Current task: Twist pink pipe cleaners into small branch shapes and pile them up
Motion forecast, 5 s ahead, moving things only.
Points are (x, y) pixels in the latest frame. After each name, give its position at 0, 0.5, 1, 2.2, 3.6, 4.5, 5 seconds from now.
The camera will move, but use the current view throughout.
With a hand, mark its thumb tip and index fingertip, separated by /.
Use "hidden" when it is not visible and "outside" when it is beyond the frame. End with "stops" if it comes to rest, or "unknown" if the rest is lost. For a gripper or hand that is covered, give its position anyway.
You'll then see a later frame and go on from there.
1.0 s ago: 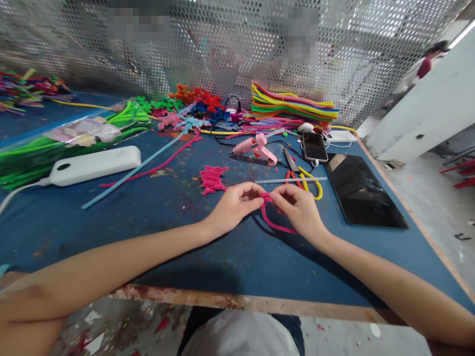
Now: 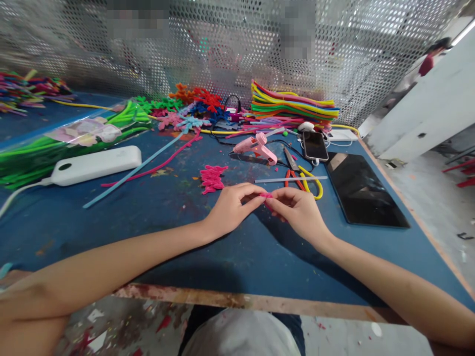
pink pipe cleaner: (267, 197) (265, 200) (265, 199) (263, 192) (268, 203) (270, 210) (273, 215)
left hand: (266, 197)/(270, 198) (265, 196)/(267, 202) (265, 197)/(266, 196) (261, 191)/(262, 191) (268, 201)/(266, 198) (272, 209)/(273, 206) (275, 218)/(276, 216)
right hand: (268, 200)/(268, 203) (272, 202)/(268, 203) (268, 200)/(269, 206) (275, 193)/(272, 197) (272, 194)/(267, 188) (272, 208)/(269, 208) (279, 196)/(281, 199)

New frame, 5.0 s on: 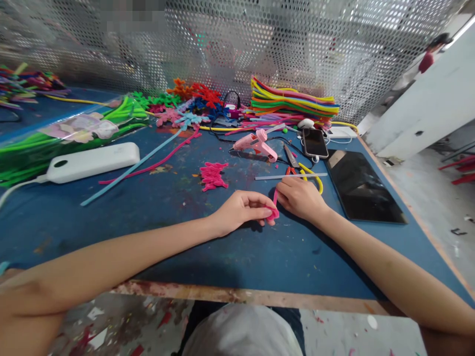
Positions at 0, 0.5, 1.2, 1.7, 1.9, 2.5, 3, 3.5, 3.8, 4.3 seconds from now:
pink pipe cleaner: (273, 212) (269, 196) (268, 195) (268, 200) (268, 197) (264, 204) (267, 202) (266, 204) (265, 205) (269, 195)
left hand: (276, 214)/(277, 212) (269, 201)/(268, 196) (264, 196)/(267, 195) (256, 212)/(268, 206) (260, 211)/(267, 204) (255, 211)/(262, 208) (255, 213)/(263, 210) (257, 210)/(263, 212) (257, 208)/(263, 210) (263, 203)/(265, 195)
right hand: (279, 192)/(281, 196) (281, 187)/(277, 186) (272, 197)/(271, 203) (271, 199)/(271, 209) (267, 203)/(265, 206) (268, 205)/(269, 211) (265, 210)/(263, 220) (264, 212)/(264, 222) (264, 210)/(264, 222) (270, 199)/(266, 209)

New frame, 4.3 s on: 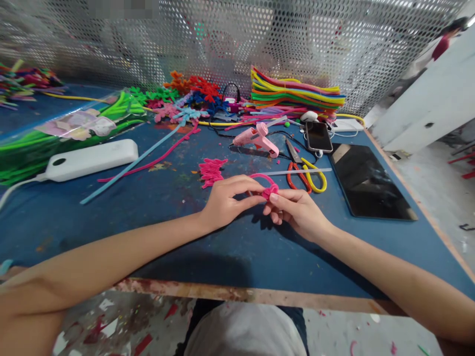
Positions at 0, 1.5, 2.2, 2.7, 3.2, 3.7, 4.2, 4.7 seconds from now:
pink pipe cleaner: (270, 192) (271, 204) (273, 208) (274, 210) (267, 189) stops
left hand: (263, 200)/(266, 193) (271, 206)/(269, 200) (275, 213)/(280, 207) (277, 215)/(279, 210) (266, 193)/(262, 191) (269, 197)/(263, 197) stops
right hand: (271, 197)/(266, 207) (273, 194)/(278, 201) (273, 194)/(279, 200) (273, 191)/(277, 198) (267, 201)/(268, 196) stops

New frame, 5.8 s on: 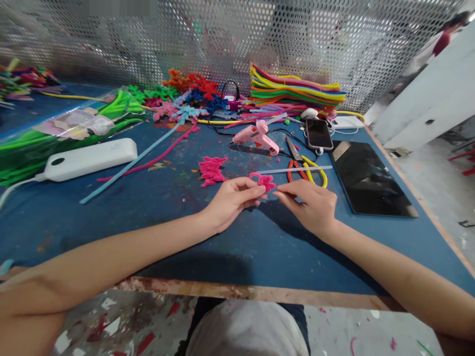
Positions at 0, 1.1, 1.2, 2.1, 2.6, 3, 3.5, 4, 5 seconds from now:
pink pipe cleaner: (266, 183) (269, 189) (269, 190) (268, 201) (269, 196) (266, 200) (268, 192) stops
left hand: (267, 190)/(262, 194) (270, 197)/(265, 195) (268, 195)/(267, 185) (267, 202)/(268, 197) (267, 198)/(259, 186) (265, 202)/(259, 192) (267, 195)/(257, 183) stops
right hand: (279, 196)/(274, 192) (275, 193)/(282, 200) (275, 193)/(280, 200) (272, 203)/(276, 208) (278, 188)/(275, 187) (271, 201)/(268, 203) (275, 195)/(277, 202) (279, 191)/(273, 188) (274, 199)/(275, 202)

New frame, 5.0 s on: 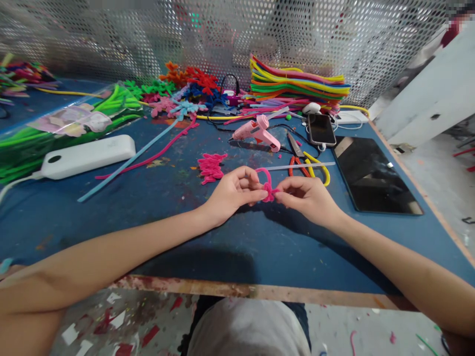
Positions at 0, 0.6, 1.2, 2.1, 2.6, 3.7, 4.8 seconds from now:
pink pipe cleaner: (269, 192) (268, 194) (270, 199) (269, 200) (270, 204) (272, 193) (277, 194)
left hand: (270, 196)/(256, 183) (269, 196)/(259, 183) (271, 202)/(259, 187) (272, 205)/(260, 189) (273, 208)/(258, 195) (269, 201)/(259, 185) (277, 201)/(275, 197)
right hand: (275, 197)/(276, 200) (278, 199)/(276, 194) (276, 207)/(273, 200) (275, 206)/(270, 202) (277, 212)/(270, 209) (276, 195)/(275, 192) (282, 181)/(288, 187)

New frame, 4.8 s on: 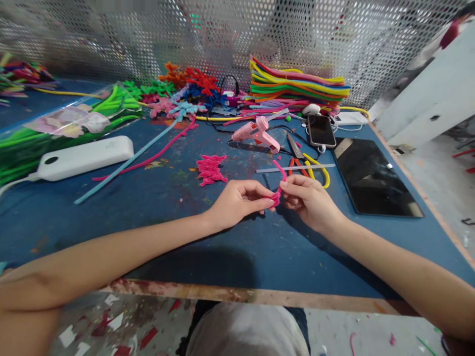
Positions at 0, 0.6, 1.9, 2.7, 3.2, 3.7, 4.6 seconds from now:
pink pipe cleaner: (276, 197) (268, 185) (269, 188) (270, 195) (269, 190) stops
left hand: (276, 204)/(274, 200) (263, 186)/(261, 181) (267, 194)/(267, 187) (269, 195)/(271, 194) (267, 189)/(270, 188) (268, 192)/(268, 189) (268, 198)/(264, 194)
right hand: (281, 184)/(287, 190) (284, 183)/(291, 198) (276, 195)/(275, 197) (280, 197)/(276, 203) (279, 193)/(276, 198) (278, 199)/(277, 202) (272, 197)/(270, 199)

